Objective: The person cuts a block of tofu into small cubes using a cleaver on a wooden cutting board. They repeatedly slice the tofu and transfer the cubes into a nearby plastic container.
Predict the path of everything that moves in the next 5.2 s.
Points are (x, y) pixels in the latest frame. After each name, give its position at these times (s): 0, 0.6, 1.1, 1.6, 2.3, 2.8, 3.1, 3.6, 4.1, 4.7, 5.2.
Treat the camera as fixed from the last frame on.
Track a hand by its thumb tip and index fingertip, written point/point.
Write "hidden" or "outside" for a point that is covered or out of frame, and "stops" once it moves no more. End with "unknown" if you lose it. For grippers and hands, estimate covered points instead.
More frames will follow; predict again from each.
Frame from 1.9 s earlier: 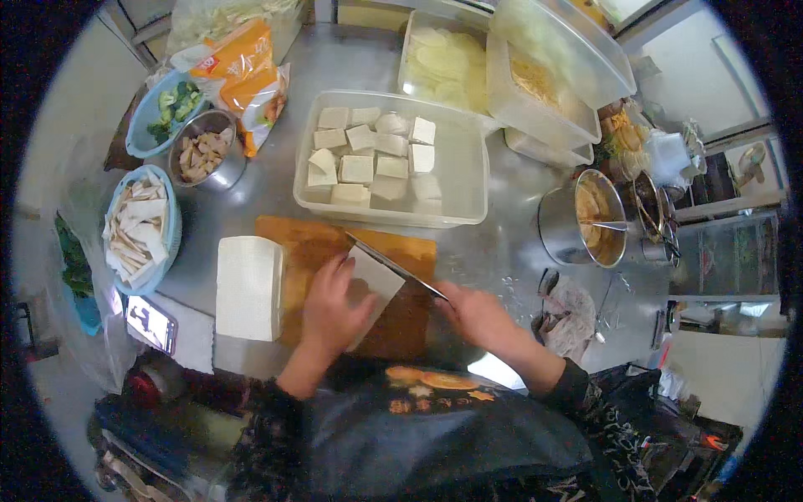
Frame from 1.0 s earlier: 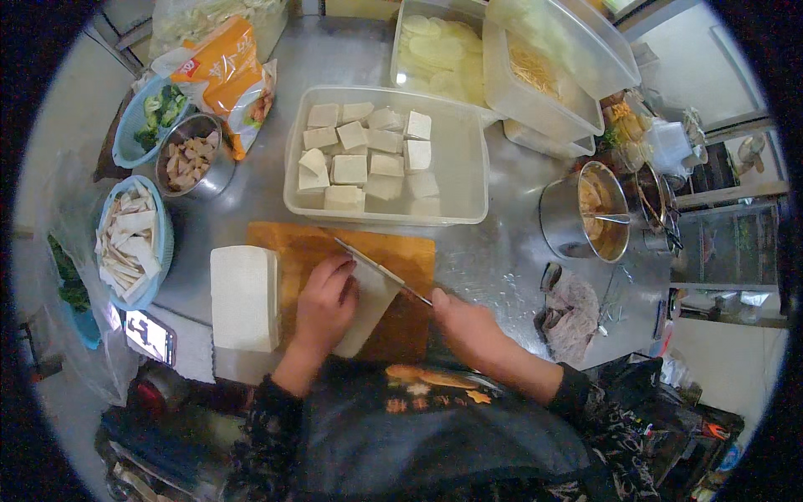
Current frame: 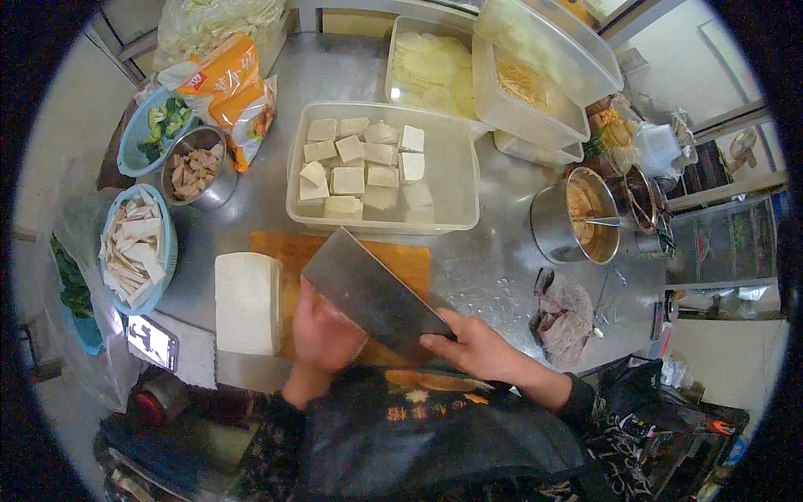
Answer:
steel cleaver: (374, 294) (397, 274) (382, 275) (402, 278) (400, 278) (405, 273) (419, 279) (423, 283) (424, 286) (423, 286) (418, 295)
stack of tofu squares: hidden (320, 296) (321, 296) (333, 285) (325, 295) (319, 292) (308, 299) (310, 302) (303, 304) (307, 298) (315, 294)
stack of tofu squares: hidden (346, 319) (347, 318) (360, 310) (368, 319) (354, 311) (344, 312) (345, 322) (337, 318) (345, 322) (351, 314)
left hand: (308, 275)/(351, 258) (295, 285)/(334, 276) (300, 286)/(337, 279) (311, 273)/(353, 262) (295, 281)/(336, 274) (337, 311)/(338, 271) (339, 331)/(312, 276) (346, 342)/(318, 277) (333, 330)/(311, 278) (338, 336)/(323, 278) (341, 337)/(324, 271)
right hand: (425, 341)/(424, 328) (448, 324)/(455, 310) (446, 323)/(447, 314) (452, 327)/(455, 315) (446, 330)/(447, 319) (452, 326)/(451, 317) (460, 324)/(459, 316) (464, 330)/(468, 329) stops

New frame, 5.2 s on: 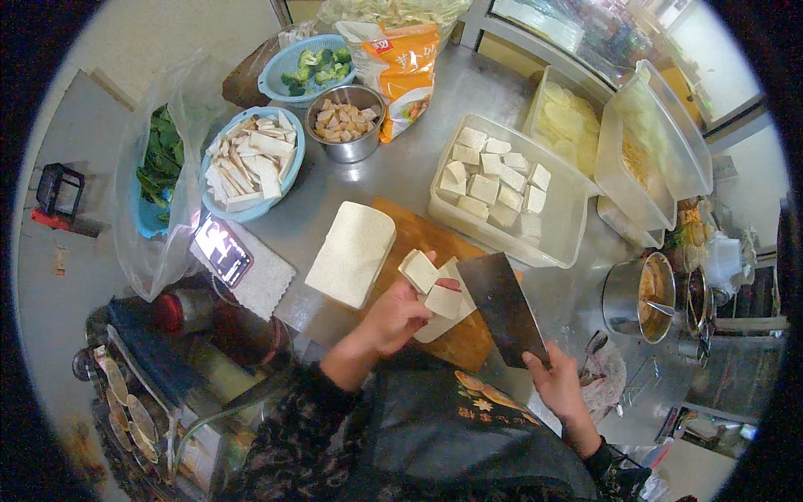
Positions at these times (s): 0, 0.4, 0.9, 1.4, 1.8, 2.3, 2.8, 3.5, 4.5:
steel cleaver: (502, 309) (495, 312) (492, 317) (487, 315) (482, 317) (503, 303) (491, 294) (488, 291) (491, 285)
stack of tofu squares: (419, 271) (405, 260) (404, 262) (402, 264) (401, 261) (398, 265) (415, 272) (418, 276) (425, 278)
stack of tofu squares: (444, 301) (435, 290) (435, 291) (429, 297) (429, 291) (422, 290) (434, 308) stops
left hand: (430, 317)/(432, 256) (424, 299)/(414, 244) (428, 280)/(411, 248) (408, 267)/(414, 251) (414, 266)/(412, 248) (418, 282)/(411, 251) (403, 258)/(434, 267) (422, 274)/(432, 265) (410, 260)/(439, 266)
right hand: (528, 357)/(534, 352) (525, 365)/(532, 357) (524, 367)/(529, 358) (527, 367)/(530, 353) (523, 371)/(525, 356) (535, 361)/(539, 348) (522, 350)/(527, 340) (520, 347)/(525, 335) (517, 334)/(522, 328)

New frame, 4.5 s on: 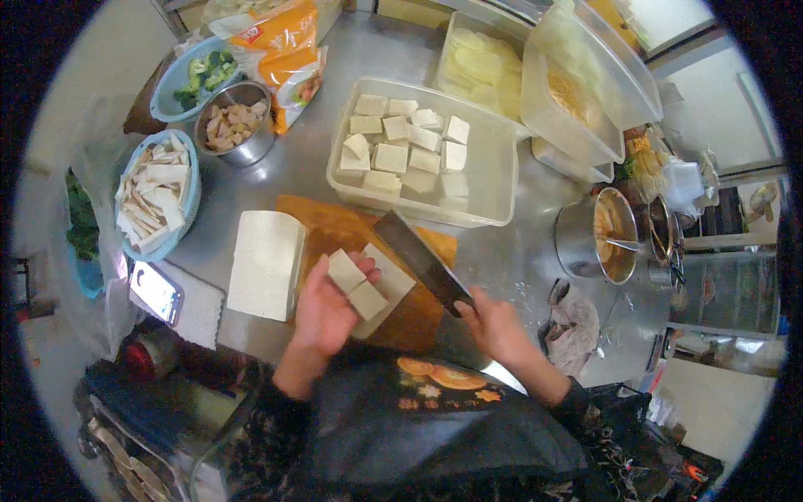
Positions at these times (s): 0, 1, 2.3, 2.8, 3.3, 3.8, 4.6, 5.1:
steel cleaver: (420, 260) (395, 271) (410, 267) (410, 262) (398, 262) (384, 262) (394, 277) (408, 257)
stack of tofu squares: (345, 271) hidden (343, 266) (336, 281) (334, 281) (333, 283) stops
stack of tofu squares: (366, 300) hidden (366, 297) (359, 309) (356, 309) (357, 313) (361, 321) (352, 315)
left hand: (323, 257)/(357, 254) (318, 245)/(373, 236) (313, 259)/(347, 244) (313, 272)/(350, 261) (313, 271)/(345, 259) (295, 267)/(322, 257) (316, 253)/(360, 238) (301, 268)/(342, 265)
right hand: (462, 306)/(467, 298) (443, 326)/(438, 318) (452, 316)/(448, 305) (456, 314)/(468, 306) (436, 309)/(439, 305) (413, 319)/(420, 307) (439, 336)/(433, 323) (447, 318)/(445, 306)

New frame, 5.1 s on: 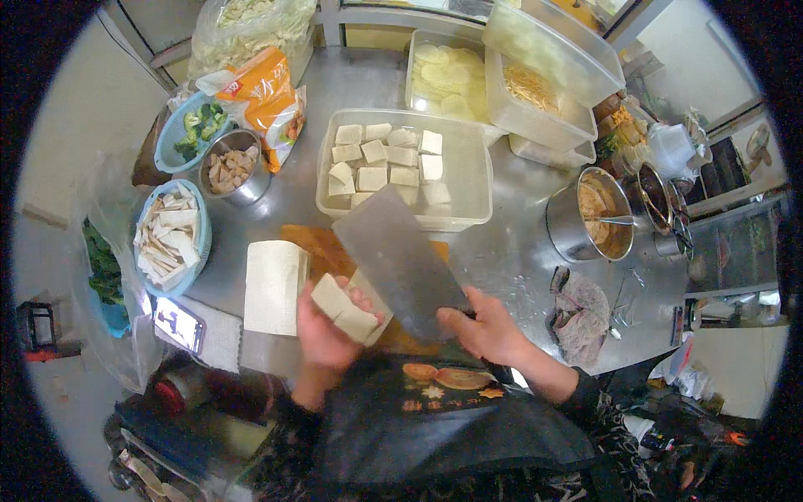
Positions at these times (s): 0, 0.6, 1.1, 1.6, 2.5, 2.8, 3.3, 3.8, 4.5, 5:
steel cleaver: (399, 264) (394, 271) (381, 274) (371, 285) (442, 278) (471, 289) (472, 281) stops
stack of tofu squares: (331, 297) (332, 302) (331, 303) (328, 304) (322, 306) (347, 303) (388, 285) (377, 264) (376, 193) (401, 212)
stack of tofu squares: (356, 323) (358, 323) (359, 324) (358, 325) (355, 327) (382, 332) (425, 314) (412, 296) (472, 187) (477, 199)
left hand: (307, 285)/(342, 279) (308, 292)/(346, 281) (309, 293)/(345, 282) (317, 267)/(348, 253) (298, 294)/(334, 288) (357, 303)/(369, 284) (405, 292)/(413, 267) (380, 276)/(393, 247) (387, 217)/(382, 203) (391, 217)/(394, 213)
right hand: (441, 315)/(440, 305) (443, 314)/(452, 305) (430, 314)/(438, 305) (427, 334)/(427, 320) (475, 313)/(472, 309) (496, 317)/(495, 314) (455, 315)/(448, 291) (422, 295)/(410, 280) (480, 187)/(471, 174) (487, 197)/(477, 185)

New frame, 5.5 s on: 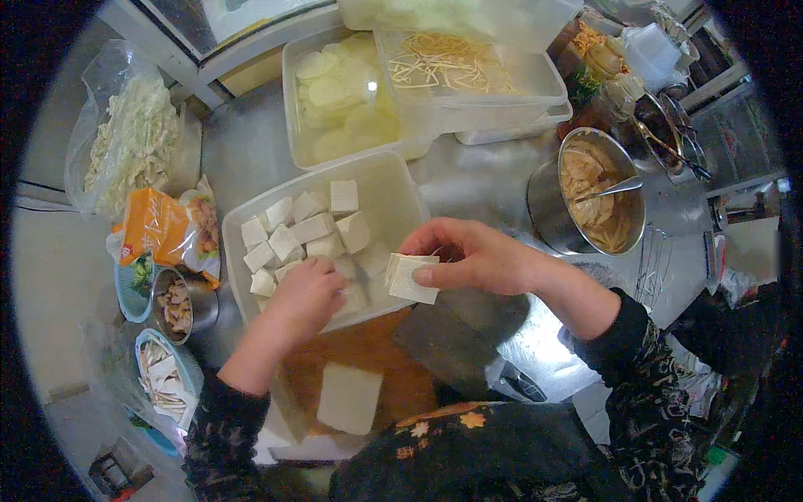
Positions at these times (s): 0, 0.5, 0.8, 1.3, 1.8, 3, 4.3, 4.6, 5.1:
steel cleaver: (457, 339) (457, 339) (457, 339) (457, 339) (459, 330) (364, 376) (317, 432) (313, 433) (347, 386)
stack of tofu squares: (318, 314) (289, 328) stops
stack of tofu squares: (413, 277) (368, 288) (332, 305) (300, 367) stops
left hand: (339, 298)/(337, 294) (288, 277)/(282, 272) (274, 364)/(270, 357) (369, 404)/(323, 374) (373, 398)/(329, 376) (344, 384)/(337, 370) (295, 375)/(311, 356) (274, 405)/(287, 393) (299, 412)/(327, 391)
right hand: (422, 279)/(406, 255) (376, 286)/(366, 267) (342, 294)/(337, 283) (465, 338)/(456, 318) (505, 368)/(497, 329) (438, 414)/(422, 394) (391, 456)/(373, 439) (394, 462)/(373, 442) (418, 420)/(406, 399)

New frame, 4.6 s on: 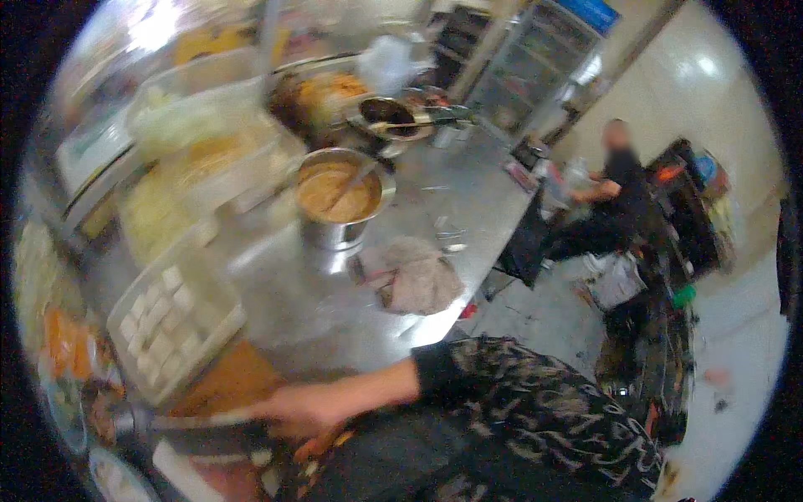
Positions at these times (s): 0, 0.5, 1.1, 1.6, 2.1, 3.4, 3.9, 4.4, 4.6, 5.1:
steel cleaver: (207, 434) (230, 390) (238, 390) (240, 379) (233, 408) (241, 380) (232, 415) (235, 386) (236, 390) (240, 400)
left hand: (186, 441)/(189, 423) (212, 450)/(223, 420) (211, 444)/(224, 415) (209, 443)/(221, 417) (194, 431)/(201, 405) (205, 446)/(217, 419) (187, 429)/(197, 404) (211, 449)/(224, 424) stops
right hand: (279, 440)/(253, 426) (282, 399)/(264, 383) (293, 395)/(271, 383) (289, 389)/(278, 376) (282, 416)/(267, 403) (290, 393)/(283, 380) (277, 421)/(265, 408) (285, 396)/(274, 381) (289, 397)/(275, 384) (294, 402)/(279, 391)

